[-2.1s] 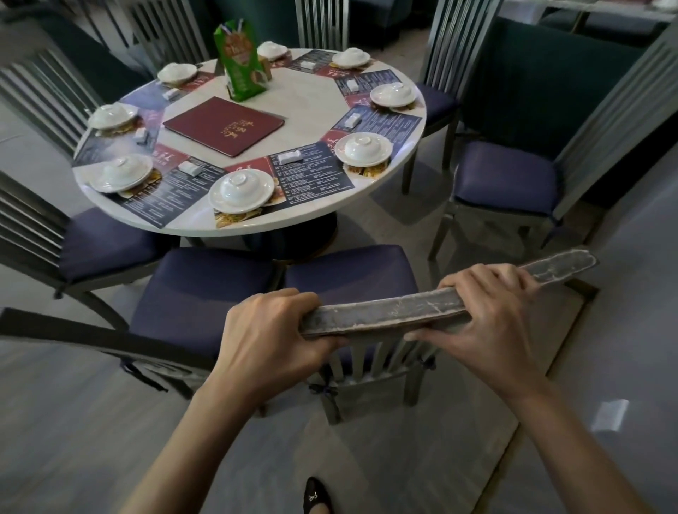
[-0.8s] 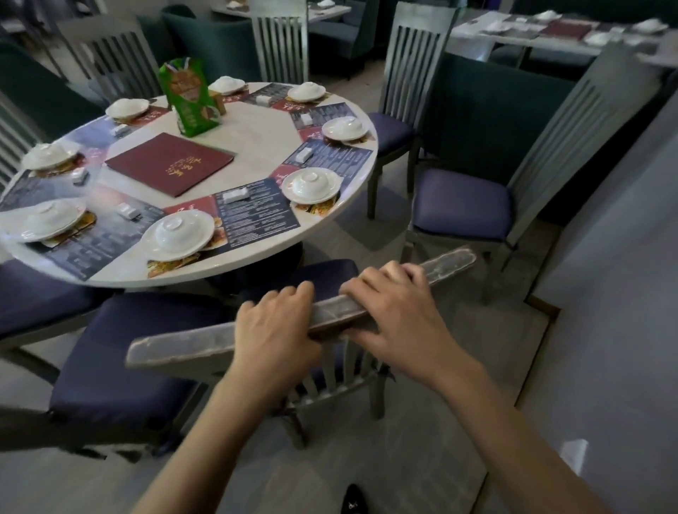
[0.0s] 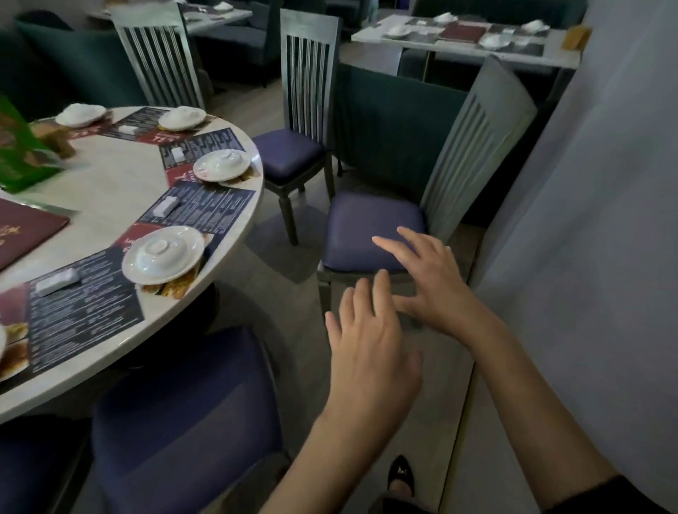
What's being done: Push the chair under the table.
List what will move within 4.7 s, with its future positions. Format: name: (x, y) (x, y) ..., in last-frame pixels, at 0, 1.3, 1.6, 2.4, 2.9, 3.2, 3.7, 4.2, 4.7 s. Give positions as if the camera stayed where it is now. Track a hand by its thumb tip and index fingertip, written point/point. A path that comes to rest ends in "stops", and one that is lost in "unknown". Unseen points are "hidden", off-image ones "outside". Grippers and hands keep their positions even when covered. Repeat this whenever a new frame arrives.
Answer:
gray slatted chair with purple cushion: (413, 217) (408, 217) (392, 221) (358, 213) (361, 206) (362, 211) (334, 230) (325, 236) (325, 234)
left hand: (412, 336)/(380, 263) (525, 135)/(505, 90) (512, 139)/(499, 86) (445, 115)/(430, 99) (434, 114)/(429, 110) (426, 131)/(422, 124) (399, 148)/(394, 142) (394, 144)/(382, 147) (397, 135)/(383, 147)
right hand: (378, 296)/(377, 235) (506, 97)/(493, 84) (493, 98)/(478, 92) (432, 128)/(417, 94) (443, 106)/(440, 106) (438, 115)/(434, 110) (404, 130)/(398, 118) (390, 136)/(383, 126) (388, 142)/(379, 125)

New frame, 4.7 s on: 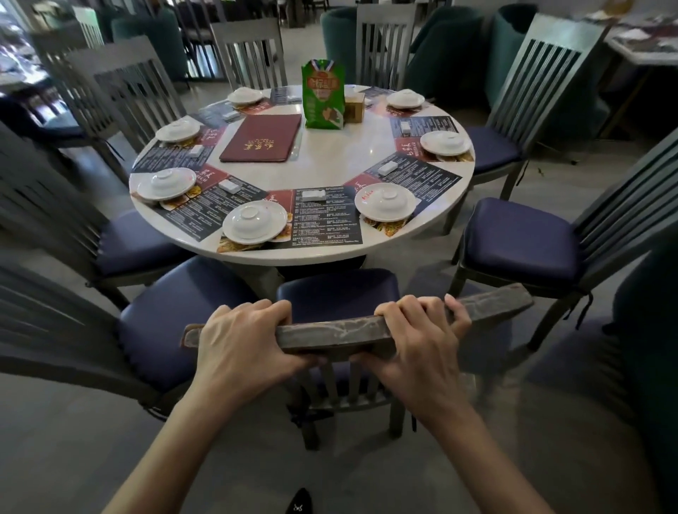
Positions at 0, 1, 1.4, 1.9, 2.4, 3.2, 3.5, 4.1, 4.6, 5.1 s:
gray slatted chair with purple cushion: (344, 339) (381, 337) (459, 328) (480, 358) (260, 387) stops
gray slatted chair with purple cushion: (546, 244) (546, 244) (546, 244) (546, 244) (546, 244) (546, 244) (556, 227) (523, 242) (509, 252) (511, 252)
left hand: (329, 355)/(279, 339) (404, 343)/(389, 320) (444, 344)/(428, 323) (469, 333)/(466, 314) (649, 306)/(631, 237) outside outside outside outside outside
right hand: (349, 350)/(380, 321) (395, 338)/(413, 304) (455, 337)/(458, 309) (493, 334)/(476, 300) (644, 305)/(639, 250) outside outside outside outside outside

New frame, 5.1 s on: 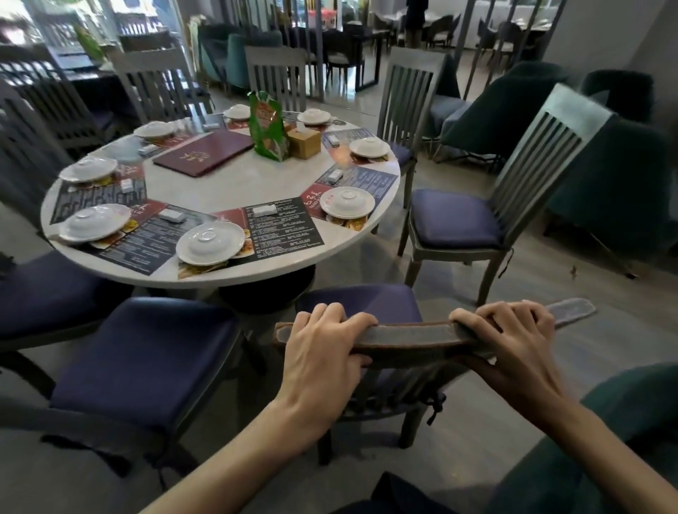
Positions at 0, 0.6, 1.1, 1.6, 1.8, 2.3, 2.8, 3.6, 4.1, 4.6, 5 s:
gray slatted chair with purple cushion: (371, 350) (339, 351) (333, 341) (341, 339) (334, 342) (333, 327) (357, 316) stops
left hand: (372, 352)/(380, 318) (338, 348)/(343, 311) (357, 336)/(334, 313) (388, 312)/(375, 284) (398, 303)/(386, 269) (414, 307)/(431, 258) (472, 206)/(462, 169) (505, 185)/(496, 152) (606, 126)/(602, 96) (631, 87)/(613, 67) (605, 111)/(581, 108)
right hand: (455, 343)/(459, 309) (413, 324)/(412, 292) (403, 318)/(398, 282) (414, 300)/(410, 273) (415, 301)/(407, 270) (426, 277)/(405, 261) (486, 207)/(479, 175) (506, 178)/(508, 150) (607, 131)/(606, 113) (612, 105)/(611, 81) (581, 117)/(573, 102)

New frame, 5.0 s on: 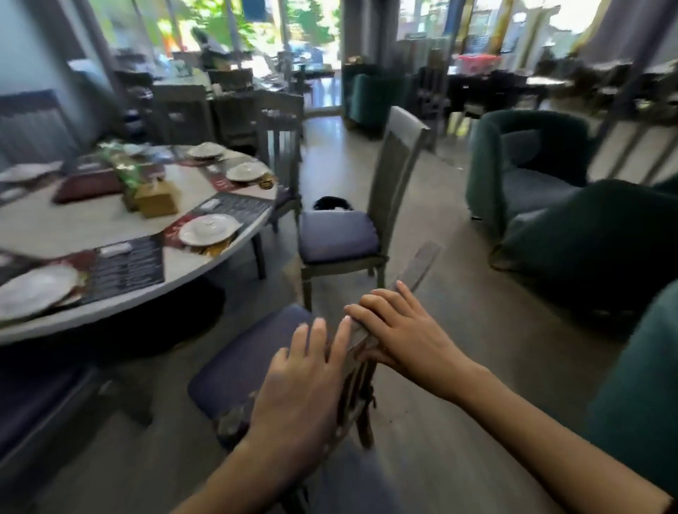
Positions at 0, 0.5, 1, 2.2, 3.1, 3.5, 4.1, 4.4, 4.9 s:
gray slatted chair with purple cushion: (291, 376) (310, 385) (306, 384) (208, 374) (187, 361) (187, 361) (175, 363) (176, 367) (186, 370)
left hand: (344, 383)/(337, 333) (327, 380)/(337, 318) (347, 370)/(325, 342) (180, 344)/(145, 318) (123, 327)/(88, 292) (127, 314)/(88, 294) (75, 331)/(41, 308) (71, 333)/(35, 311) (95, 331)/(59, 310)
right hand: (362, 352)/(351, 305) (384, 326)/(358, 296) (376, 332)/(359, 298) (227, 315)/(220, 268) (175, 284)/(162, 262) (161, 289)/(149, 258) (91, 307)/(115, 277) (102, 301)/(113, 284) (125, 302)/(132, 286)

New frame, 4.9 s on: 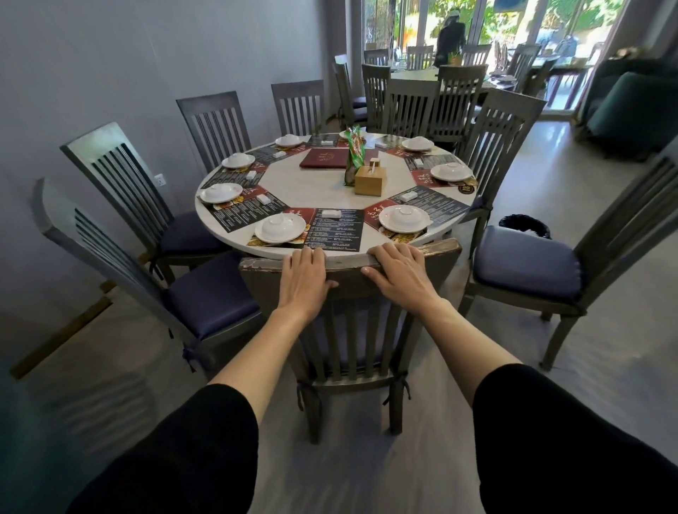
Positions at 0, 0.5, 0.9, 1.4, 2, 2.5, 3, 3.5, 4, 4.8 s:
gray slatted chair with purple cushion: (350, 329) (352, 327) (445, 294) stops
gray slatted chair with purple cushion: (556, 265) (556, 265) (556, 265) (556, 265) (556, 265) (553, 257) (539, 259) (541, 258) (535, 257) (498, 259)
left hand: (336, 279)/(322, 255) (354, 282)/(350, 251) (470, 292)/(470, 258) (677, 298)/outside outside outside outside outside outside (662, 162)/(662, 158)
right hand: (364, 266)/(368, 255) (373, 273)/(377, 244) (490, 300)/(495, 270) outside outside outside outside outside outside (653, 158)/(640, 147)

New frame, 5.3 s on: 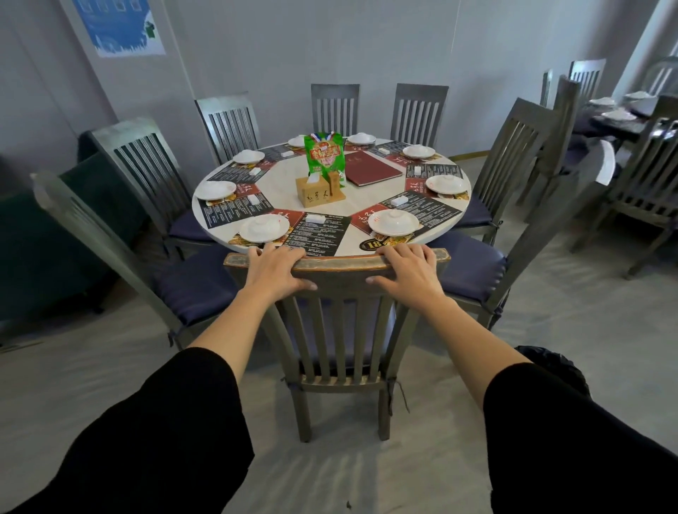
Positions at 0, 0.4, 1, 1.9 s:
left hand: (319, 281)/(302, 264) (324, 269)/(309, 251) (308, 263)/(298, 245) (315, 260)/(301, 245)
right hand: (368, 273)/(379, 249) (368, 262)/(378, 241) (349, 251)/(361, 237) (353, 253)/(363, 239)

